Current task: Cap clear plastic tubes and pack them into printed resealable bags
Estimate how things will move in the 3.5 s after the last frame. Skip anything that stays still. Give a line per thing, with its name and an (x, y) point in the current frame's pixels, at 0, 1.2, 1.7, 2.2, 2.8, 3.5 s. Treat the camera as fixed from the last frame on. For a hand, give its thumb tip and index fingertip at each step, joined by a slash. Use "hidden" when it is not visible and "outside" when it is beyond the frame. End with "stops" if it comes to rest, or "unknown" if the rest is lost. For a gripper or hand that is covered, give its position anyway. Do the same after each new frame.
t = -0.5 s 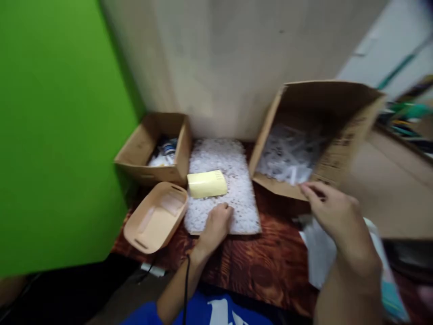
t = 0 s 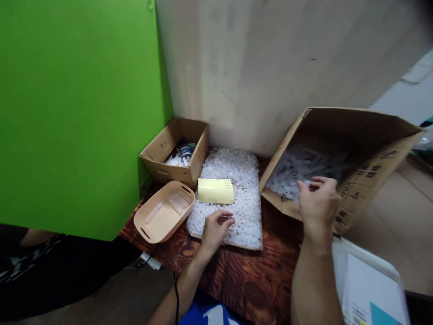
clear plastic tube: (308, 184) (253, 236) (271, 242) (269, 243) (266, 243) (263, 242)
left hand: (232, 220)/(233, 216) (249, 235)/(244, 240) (223, 206)/(221, 208) (223, 210)/(224, 208) (235, 219)/(233, 214) (258, 249)/(258, 238)
right hand: (295, 183)/(304, 178) (252, 234)/(252, 243) (262, 238)/(256, 232) (261, 242)/(257, 237) (287, 251)/(274, 243) (266, 238)/(265, 243)

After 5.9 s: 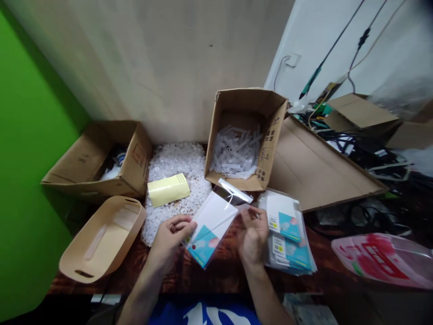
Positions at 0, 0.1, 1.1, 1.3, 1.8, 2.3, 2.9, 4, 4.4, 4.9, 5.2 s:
printed white and teal resealable bag: (212, 226) (200, 235) (72, 297) (96, 274) (156, 258) (187, 255) (194, 224) (207, 258) (207, 260) (204, 259) (203, 260)
clear plastic tube: (248, 209) (236, 205) hidden hidden hidden hidden hidden hidden hidden hidden hidden
clear plastic tube: (95, 243) (95, 243) (106, 215) (107, 209) (171, 217) hidden hidden hidden hidden hidden hidden
white adhesive backing strip: (235, 190) (224, 196) (93, 236) (122, 216) (178, 213) (209, 218) (208, 206) hidden hidden hidden hidden
left hand: (197, 224)/(192, 222) (188, 229)/(184, 228) (72, 305)/(88, 289) (95, 279)/(110, 266) (159, 265)/(159, 249) (184, 263)/(181, 240) (190, 238)/(196, 220) (208, 226)/(210, 231) (205, 229)/(211, 231) (194, 225)/(198, 230) (201, 232)/(207, 232)

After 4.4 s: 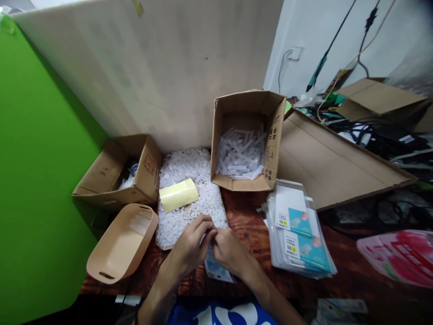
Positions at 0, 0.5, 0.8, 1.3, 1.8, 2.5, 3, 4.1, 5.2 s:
printed white and teal resealable bag: (216, 260) (213, 260) (212, 260) (213, 254) (217, 253) (201, 230) (209, 228) (224, 259) (224, 257)
white adhesive backing strip: hidden hidden hidden (202, 227) (123, 175) hidden hidden hidden hidden
left hand: (212, 230)/(218, 233) (202, 227)/(206, 232) (209, 233)/(214, 233) (199, 222)/(200, 229) (126, 147)/(126, 152) (204, 233)/(204, 217) (198, 224)/(197, 223) (215, 288)/(215, 294) (217, 279)/(215, 290)
right hand: (213, 239)/(207, 243) (208, 238)/(203, 244) (212, 238)/(205, 242) (210, 236)/(201, 236) (216, 228)/(206, 223) (222, 238)/(212, 216) (221, 224)/(222, 224) (239, 286)/(245, 292) (238, 272)/(244, 289)

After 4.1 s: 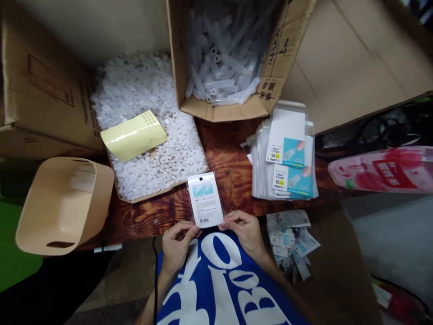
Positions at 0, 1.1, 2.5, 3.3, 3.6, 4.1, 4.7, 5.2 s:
printed white and teal resealable bag: (205, 200) (205, 199) (202, 197) (193, 199) (197, 205) (197, 201) (204, 180) (202, 179)
left hand: (197, 227)/(197, 230) (198, 219)/(197, 226) (199, 215)/(197, 214) (182, 222)/(182, 235) (177, 225)/(185, 236) (166, 211)/(195, 200) (202, 198)/(182, 176) (197, 197)/(180, 177)
right hand: (221, 223)/(226, 223) (220, 210)/(225, 220) (230, 203)/(228, 208) (215, 208)/(226, 221) (224, 209)/(221, 225) (223, 202)/(220, 219) (213, 197)/(219, 214) (213, 199)/(218, 213)

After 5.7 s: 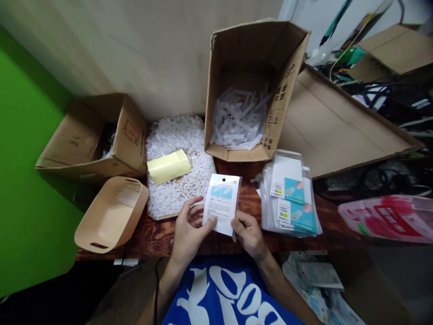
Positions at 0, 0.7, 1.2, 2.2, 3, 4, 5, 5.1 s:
printed white and teal resealable bag: (221, 204) (214, 198) (211, 221) (210, 233) (212, 234) (210, 234) stops
left hand: (215, 217)/(202, 200) (206, 214)/(202, 206) (205, 222)/(213, 215) (204, 217)/(209, 212) (214, 218)/(217, 216) (211, 215)/(216, 212) (208, 213)/(212, 213) (208, 212)/(211, 213)
right hand: (231, 220)/(230, 232) (230, 206)/(233, 202) (212, 213)/(211, 216) (210, 217)/(209, 220) (215, 214)/(216, 223) (217, 215)/(217, 222) (213, 214)/(214, 220) (209, 216)/(213, 219)

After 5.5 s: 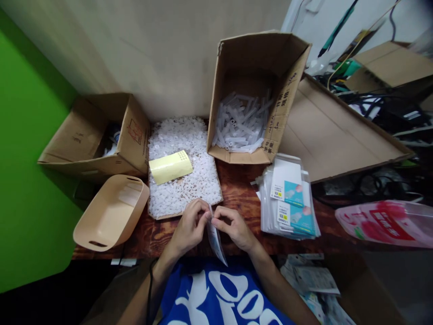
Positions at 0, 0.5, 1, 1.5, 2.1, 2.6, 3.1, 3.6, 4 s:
printed white and teal resealable bag: (215, 237) (214, 238) (219, 242) (223, 237) (213, 232) (213, 235) (210, 243) (215, 250) (215, 243)
left hand: (209, 212)/(209, 218) (204, 204)/(204, 211) (207, 203)/(204, 210) (212, 214)/(213, 214) (213, 218)/(205, 210) (210, 217)/(205, 215) (205, 219)/(199, 217) (208, 227)/(202, 223) (208, 220)/(203, 218)
right hand: (211, 219)/(216, 227) (220, 223)/(225, 229) (226, 228)/(231, 233) (230, 221)/(235, 228) (231, 211)/(223, 214) (215, 216)/(217, 217) (232, 203)/(228, 214) (223, 221)/(224, 224) (229, 204)/(219, 213)

